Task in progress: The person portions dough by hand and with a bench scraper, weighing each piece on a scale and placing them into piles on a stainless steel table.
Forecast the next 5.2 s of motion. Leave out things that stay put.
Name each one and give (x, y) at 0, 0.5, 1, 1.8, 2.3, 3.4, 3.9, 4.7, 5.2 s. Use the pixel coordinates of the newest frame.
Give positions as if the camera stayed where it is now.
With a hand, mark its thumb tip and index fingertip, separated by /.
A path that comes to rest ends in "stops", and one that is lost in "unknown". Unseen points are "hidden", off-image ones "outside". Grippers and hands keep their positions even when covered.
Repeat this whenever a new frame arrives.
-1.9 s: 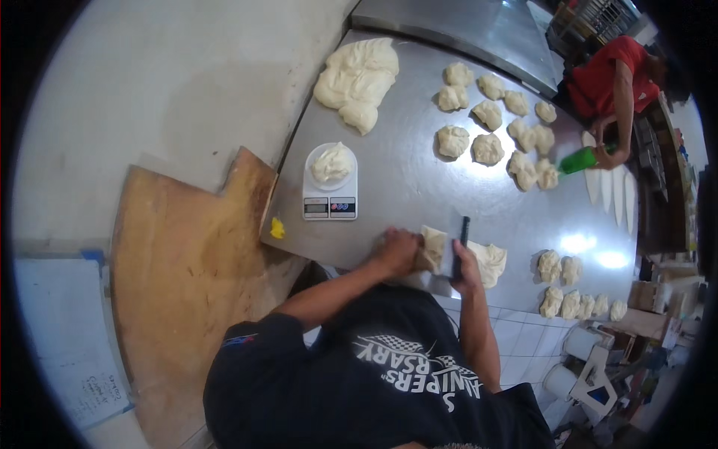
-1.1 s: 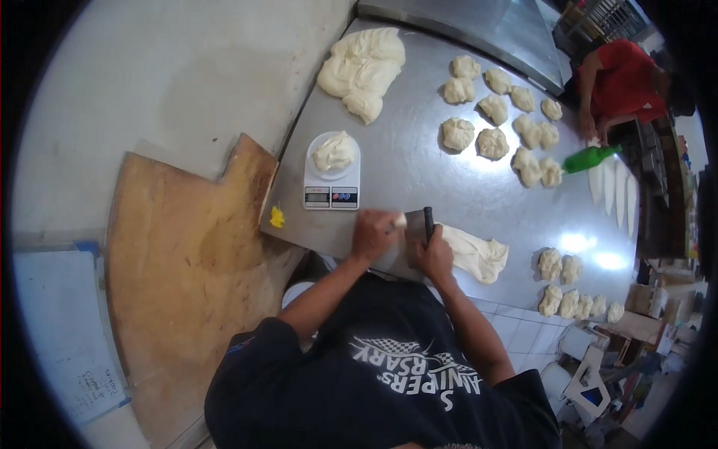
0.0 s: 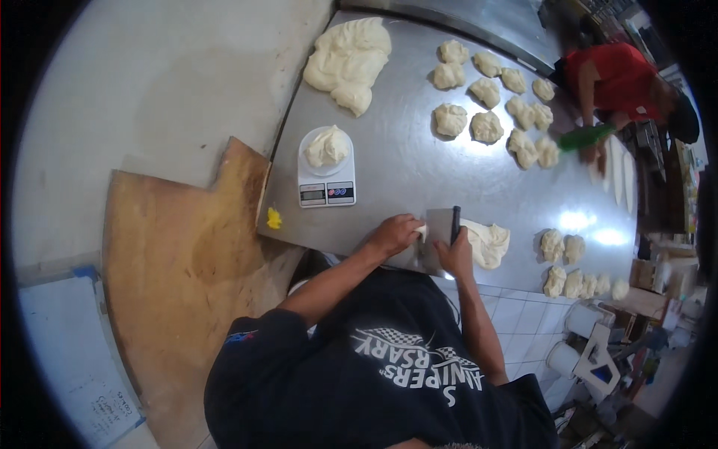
steel bench scraper with black handle: (443, 236) (423, 222) (454, 232) (424, 224) (429, 227) (429, 233) (429, 230) (455, 240) (451, 235)
left hand: (417, 233)/(423, 224) (337, 158)/(331, 134) (428, 233)/(435, 220) (408, 221)/(408, 215) (387, 194)/(388, 188) (411, 227)/(411, 221) (358, 166)/(352, 150) (382, 227)/(382, 221) (422, 233)/(419, 225)
right hand: (437, 239)/(454, 233) (418, 225)/(437, 219) (448, 234)/(453, 227) (419, 228)/(438, 224) (424, 227)/(434, 224) (424, 238)/(441, 234) (425, 232)/(438, 228) (451, 236)/(458, 232) (445, 236)/(456, 233)

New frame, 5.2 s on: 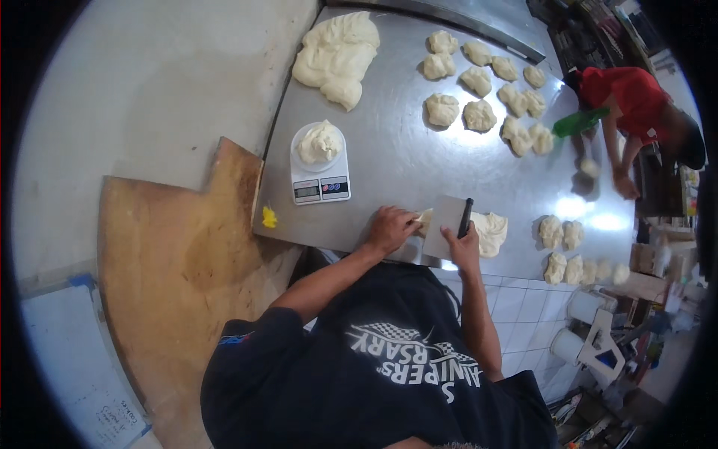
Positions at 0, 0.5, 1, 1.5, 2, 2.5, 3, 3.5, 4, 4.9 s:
steel bench scraper with black handle: (449, 226) (417, 218) (416, 219) (452, 222) (443, 227) (441, 225) (375, 174) (343, 159) (387, 130) (461, 216)
long strip of dough: (486, 232) (486, 232) (486, 232) (486, 232) (486, 232) (486, 232) (486, 232) (486, 232) (435, 228) (495, 238)
left hand: (419, 225)/(416, 217) (403, 222)/(401, 218) (327, 150)/(318, 125) (416, 229)/(424, 213) (408, 225)/(412, 213) (341, 160)/(328, 134) (333, 154)/(326, 145) (321, 157)/(319, 153) (416, 239)/(420, 231) (341, 170)/(317, 124)
right hand: (442, 227)/(454, 223) (411, 227)/(429, 220) (411, 223)/(426, 214) (447, 223)/(454, 219) (438, 228)/(448, 223) (437, 226)/(445, 223) (374, 179)/(391, 174) (341, 166)/(361, 155) (382, 135)/(394, 127) (455, 217)/(463, 212)

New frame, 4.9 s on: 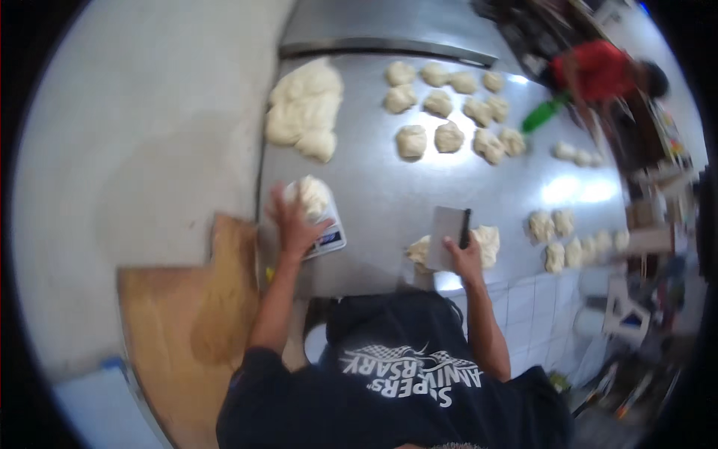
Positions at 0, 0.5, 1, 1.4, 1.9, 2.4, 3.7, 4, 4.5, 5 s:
steel bench scraper with black handle: (450, 237) (435, 241) (473, 240) (496, 219) (504, 215) (505, 224) (533, 259) (555, 274) (559, 318) (556, 292)
lump of dough: (307, 198) (287, 192) (282, 180) (443, 186) (470, 207) (463, 210) (491, 250) (541, 245) (632, 207) (587, 215)
left hand: (329, 222)/(298, 185) (286, 184)/(265, 175) (278, 170)/(282, 164) (435, 173)/(440, 158) (480, 224)/(472, 186) (468, 199)/(467, 192) (501, 263)/(517, 238) (554, 242)/(556, 239) (644, 219)/(641, 208) (531, 249)/(538, 231)
right hand: (445, 239)/(452, 232) (434, 244)/(445, 240) (472, 241)/(477, 239) (501, 207)/(485, 204) (510, 206)/(503, 207) (514, 217)/(492, 206) (544, 255)/(530, 249) (565, 273)/(553, 263) (564, 321)/(558, 311) (561, 292)/(557, 291)

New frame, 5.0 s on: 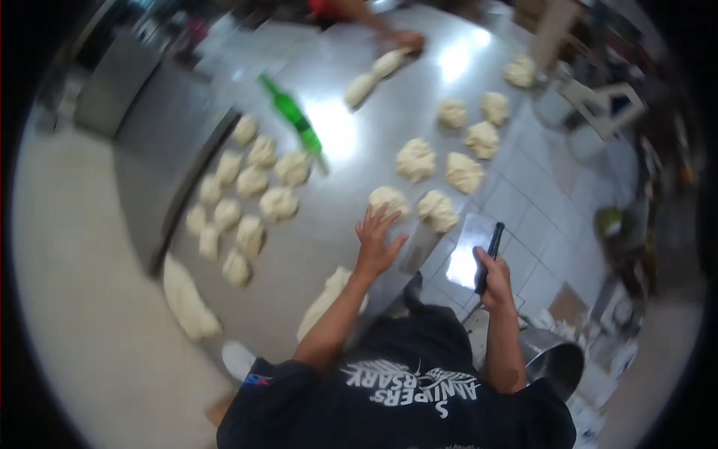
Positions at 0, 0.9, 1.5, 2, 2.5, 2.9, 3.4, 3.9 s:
steel bench scraper with black handle: (475, 253) (322, 308) (333, 304) (331, 304) (346, 294) (338, 298) (348, 295) (320, 303)
long strip of dough: (328, 303) (329, 308) (249, 376) stops
lump of dough: hidden (326, 322) (253, 362) (237, 360) (239, 360) (240, 350) (264, 335) (298, 332)
left hand: (406, 240)/(398, 215) (340, 333)/(314, 313) (259, 362)/(241, 352) (281, 338)/(273, 329) (253, 345)/(227, 348) (238, 345)/(227, 341) (244, 337)/(256, 326) (309, 343)/(279, 321)
right hand: (479, 249)/(476, 249) (329, 314)/(331, 303) (331, 307)/(337, 294) (326, 305)/(330, 296) (342, 297)/(344, 289) (334, 300)/(337, 294) (342, 296)/(345, 289) (324, 314)/(330, 299)

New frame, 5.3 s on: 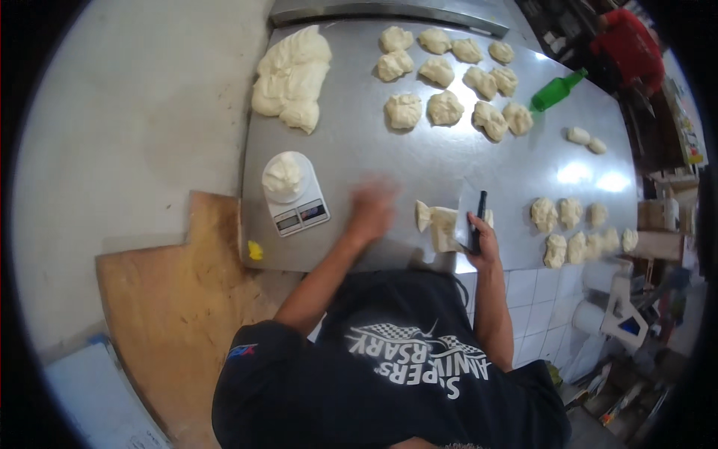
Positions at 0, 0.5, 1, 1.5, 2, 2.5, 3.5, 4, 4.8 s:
steel bench scraper with black handle: (470, 220) (443, 225) (419, 219) (434, 218) (445, 230) (439, 230) (471, 243) (520, 289) (516, 257)
long strip of dough: (451, 229) (451, 229) (451, 229) (451, 229) (451, 229) (451, 229) (451, 229) (451, 229) (475, 227)
lump of dough: (284, 176) (284, 176) (284, 176) (284, 176) (284, 176) (289, 172) (371, 117) (663, 194) (615, 215)
small scrap of dough: (422, 214) (414, 220) (362, 187) hidden hidden hidden hidden hidden hidden
left hand: (390, 209)/(396, 184) (416, 226)/(416, 215) (366, 193)/(364, 183) (394, 217)/(400, 205) (418, 233)/(428, 224) (309, 183)/(287, 163) (383, 128)/(367, 97) (676, 248)/(696, 220) (463, 247)/(466, 215)
right hand: (472, 213)/(465, 213) (440, 228)/(448, 219) (414, 222)/(432, 214) (431, 218)/(433, 213) (442, 230)/(449, 223) (436, 229)/(445, 226) (471, 243)/(475, 242) (521, 292)/(519, 294) (516, 261)/(517, 259)

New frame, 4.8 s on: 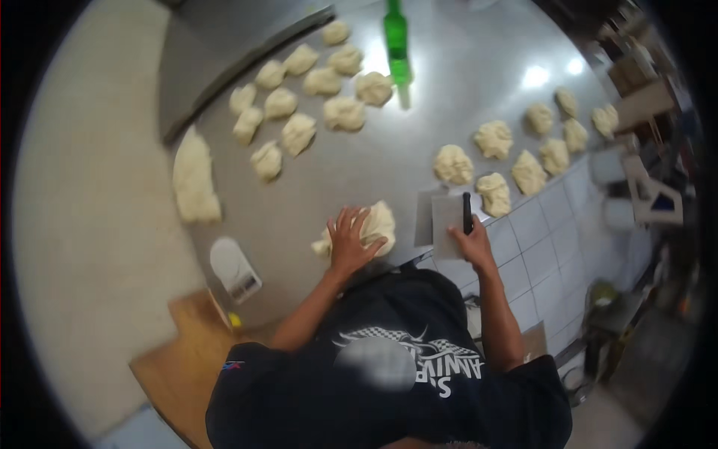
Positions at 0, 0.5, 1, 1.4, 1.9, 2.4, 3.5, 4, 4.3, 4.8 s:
steel bench scraper with black handle: (451, 223) (380, 219) (366, 223) (370, 232) (372, 227) (400, 212) (322, 242) (309, 248) (309, 252) (313, 248)
long strip of dough: (368, 230) (351, 242) (370, 226) (370, 226) (370, 226) (370, 226) (306, 255) (309, 242) stops
lump of dough: hidden hidden (340, 245) (295, 260) (221, 269) stops
small scrap of dough: hidden hidden hidden hidden hidden hidden hidden (302, 261) (244, 259) hidden
left hand: (384, 247)/(369, 217) (373, 256)/(353, 223) (354, 254)/(344, 233) (308, 263)/(298, 246) (227, 271)/(220, 254) (336, 271)/(328, 249) (309, 262)/(308, 264) (300, 262)/(299, 260) (243, 268)/(239, 263) (294, 263)/(290, 257)
right hand: (449, 230)/(457, 223) (383, 228)/(395, 215) (367, 232)/(379, 218) (366, 233)/(373, 222) (368, 230)/(375, 220) (390, 192)/(393, 195) (324, 244)/(334, 236) (311, 251)/(316, 240) (306, 255)/(317, 239) (305, 246)/(311, 241)

